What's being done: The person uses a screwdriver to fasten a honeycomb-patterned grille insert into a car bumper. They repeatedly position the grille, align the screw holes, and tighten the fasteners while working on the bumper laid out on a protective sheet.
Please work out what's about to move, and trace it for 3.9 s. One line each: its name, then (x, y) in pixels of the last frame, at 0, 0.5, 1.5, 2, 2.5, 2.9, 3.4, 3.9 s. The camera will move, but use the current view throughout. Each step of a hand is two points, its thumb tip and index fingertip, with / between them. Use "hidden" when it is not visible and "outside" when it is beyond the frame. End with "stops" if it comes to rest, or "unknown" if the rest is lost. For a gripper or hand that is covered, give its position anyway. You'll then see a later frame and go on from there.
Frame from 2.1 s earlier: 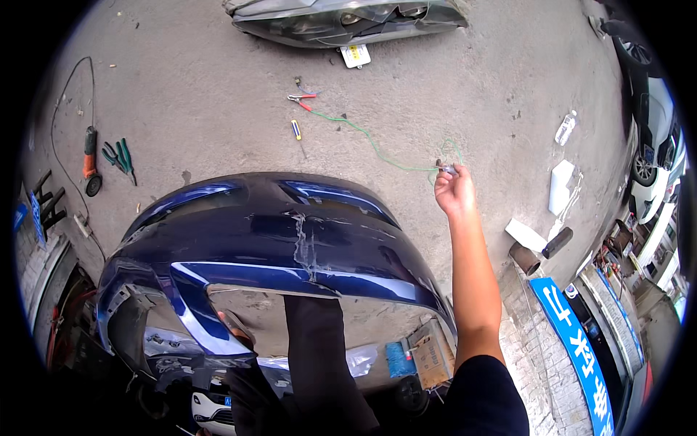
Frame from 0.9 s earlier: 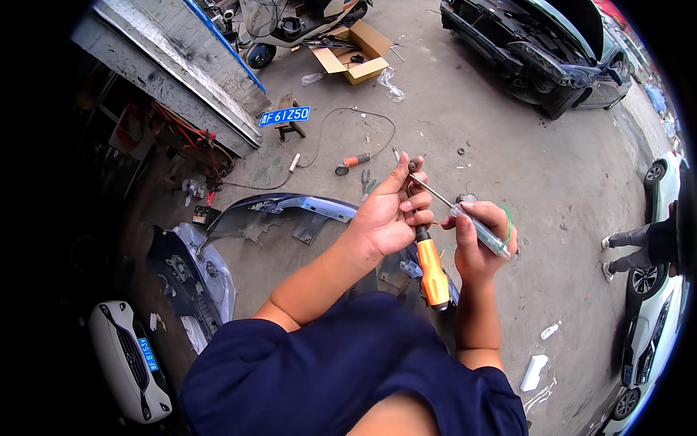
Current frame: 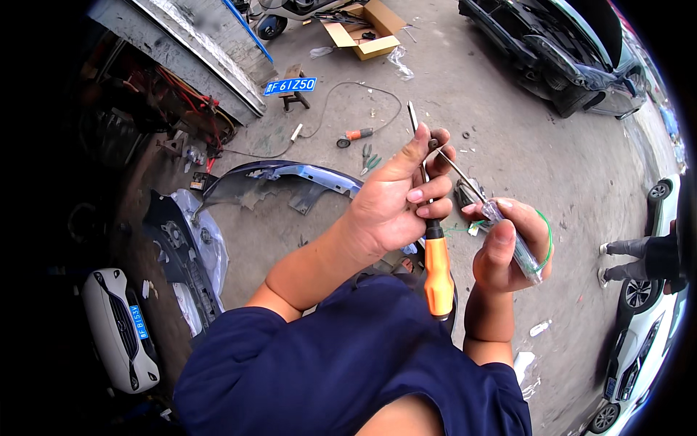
orange-handled screwdriver: (432, 222) (401, 227) (312, 277) (231, 367) (224, 403) (263, 429) outside outside
clear-handled test probe with green wire: (492, 213) (466, 201) (327, 272) (215, 376) (212, 409) (251, 433) outside outside
small metal fastener clip: (433, 144) (393, 148) (254, 227) (184, 340) (188, 392) (227, 430) outside outside
left hand: (410, 127)/(439, 135) (369, 134)/(403, 140) (235, 229)/(258, 225) (177, 341)/(183, 335) (186, 396)/(187, 388) outside/(225, 426) outside outside
right hand: (498, 218)/(501, 202) (486, 214)/(482, 186) (322, 269)/(301, 259) (217, 370)/(204, 376) (217, 406)/(208, 414) (255, 430)/outside outside outside

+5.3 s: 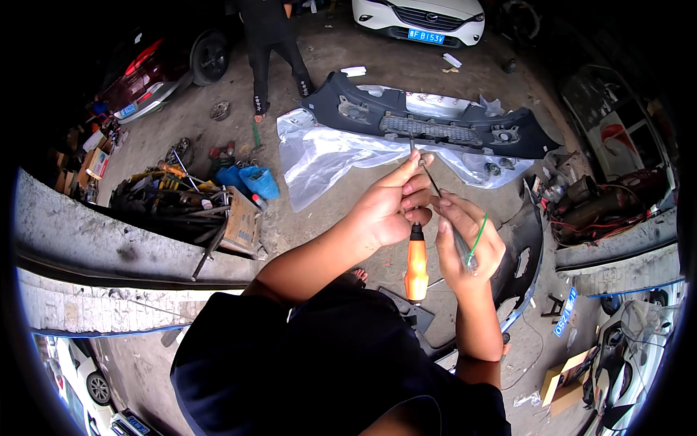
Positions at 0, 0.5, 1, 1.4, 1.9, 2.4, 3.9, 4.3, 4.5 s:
orange-handled screwdriver: (416, 227) (399, 227) (411, 230) (405, 235) (413, 228) (408, 230) (417, 231) (414, 226) (406, 208)
clear-handled test probe with green wire: (449, 214) (475, 213) (429, 226) (422, 224) (449, 238) (462, 235) (490, 227) (482, 214) (464, 208)
small metal fastener clip: (421, 161) (431, 177) (424, 163) (420, 164) (429, 168) (434, 180) (445, 186) (439, 178) (429, 166)
left hand: (411, 150)/(427, 165) (427, 164)/(435, 181) (416, 154)/(431, 166) (412, 159)/(428, 167) (420, 162)/(436, 171) (426, 174)/(438, 185) (437, 177)/(450, 191) (429, 170)/(443, 182) (419, 160)/(432, 171)
right hand: (438, 218)/(444, 206) (479, 214)/(473, 204) (420, 223)/(426, 214) (411, 229)/(415, 215) (438, 235)/(446, 225) (454, 239)/(460, 229) (497, 234)/(488, 220) (493, 217)/(480, 205) (461, 212)/(461, 200)

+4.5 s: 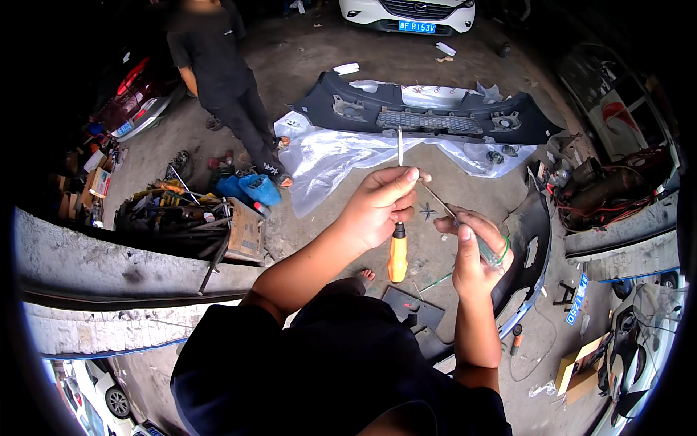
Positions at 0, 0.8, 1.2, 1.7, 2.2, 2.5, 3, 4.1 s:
orange-handled screwdriver: (399, 225) (350, 201) (356, 200) (387, 219) (396, 205) (404, 189) (436, 173) (599, 413)
clear-handled test probe with green wire: (460, 223) (403, 176) (401, 195) (436, 222) (458, 243) (473, 259) (484, 308) hidden
small metal fastener clip: (420, 178) (358, 149) (380, 152) (402, 171) (400, 144) (413, 138) (455, 144) outside
left hand: (409, 172)/(424, 182) (349, 143)/(362, 151) (373, 150)/(384, 154) (390, 170)/(406, 176) (388, 146)/(405, 155) (399, 132)/(420, 140) (446, 134)/(467, 148) outside
right hand: (457, 228)/(456, 215) (413, 183)/(406, 170) (397, 200)/(396, 190) (432, 226)/(433, 215) (451, 252)/(457, 243) (484, 267)/(480, 263) (495, 310)/(491, 305) unknown

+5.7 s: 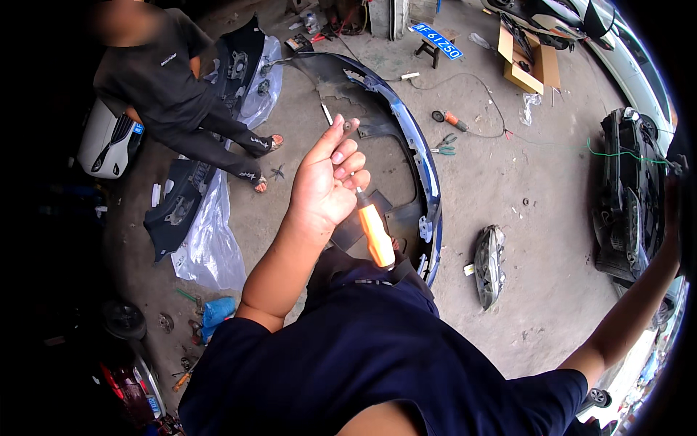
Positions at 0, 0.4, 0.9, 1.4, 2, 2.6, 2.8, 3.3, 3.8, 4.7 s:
orange-handled screwdriver: (360, 196) (432, 189) (432, 213) (430, 214) (419, 215) (398, 198) (398, 199) (353, 182) (224, 270) (200, 361)
clear-handled test probe with green wire: hidden (531, 160) (480, 203) (482, 206) (468, 207) (483, 197) (488, 185) (558, 192) (465, 264) (464, 271)
small metal fastener clip: (347, 126) (444, 136) (441, 158) (442, 161) (431, 161) (432, 155) (434, 163) (359, 137) hidden hidden
left hand: (332, 120)/(351, 124) (439, 130)/(449, 140) (435, 148)/(442, 161) (432, 152)/(441, 164) (420, 152)/(430, 163) (423, 144)/(431, 159) (428, 152)/(435, 162) (354, 132)/(362, 139) (217, 231)/(216, 237) (235, 338)/(227, 341)

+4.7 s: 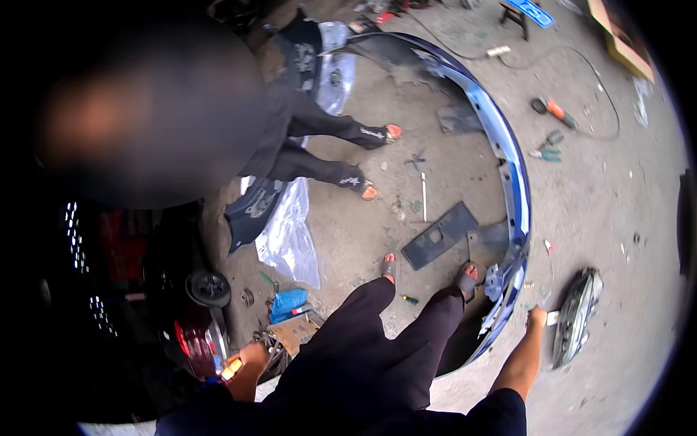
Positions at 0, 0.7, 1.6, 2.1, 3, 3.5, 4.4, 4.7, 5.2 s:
orange-handled screwdriver: (232, 367) (255, 341) (258, 311) (260, 296) (196, 285) (184, 244) (189, 194) (208, 190) (262, 194)
small metal fastener clip: hidden hidden hidden hidden (184, 295) (174, 240) (194, 199) hidden hidden
left hand: (267, 352)/(261, 353) (283, 319)/(278, 318) (359, 345)/(359, 345) (263, 284)/(265, 282) (184, 299)/(184, 295) (176, 243)/(174, 240) (192, 201)/(195, 198) (211, 197)/(215, 195) (259, 205)/(260, 203)
right hand: (535, 305)/(529, 313) (473, 363)/(470, 366) (276, 250)/(278, 222) (212, 284)/(210, 266) (198, 285)/(197, 281) (184, 251)/(186, 245) (191, 191)/(187, 190) (209, 191)/(208, 188) (261, 183)/(266, 186)

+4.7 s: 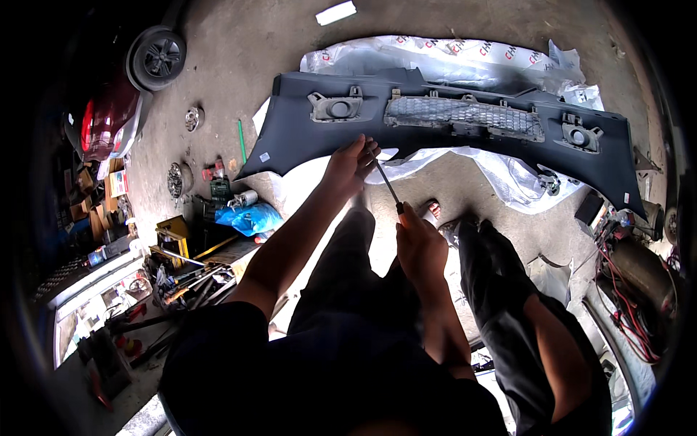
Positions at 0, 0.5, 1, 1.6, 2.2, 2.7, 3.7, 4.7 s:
orange-handled screwdriver: (396, 201) (398, 192) (399, 170) (421, 113) (423, 119) stops
small metal fastener clip: hidden hidden hidden (413, 86) hidden hidden (395, 91) (395, 91)
left hand: (361, 138)/(368, 142) (367, 159)/(372, 159) (379, 127)/(384, 128) (411, 83)/(414, 87) (403, 99)/(403, 92) (400, 108)/(399, 98) (394, 101)/(393, 92) (395, 101)/(394, 94)
right hand: (401, 227)/(404, 208) (419, 196)/(413, 193) (408, 183)/(401, 179) (422, 122)/(425, 119) (423, 127)/(423, 125) (417, 132)/(420, 129) stops

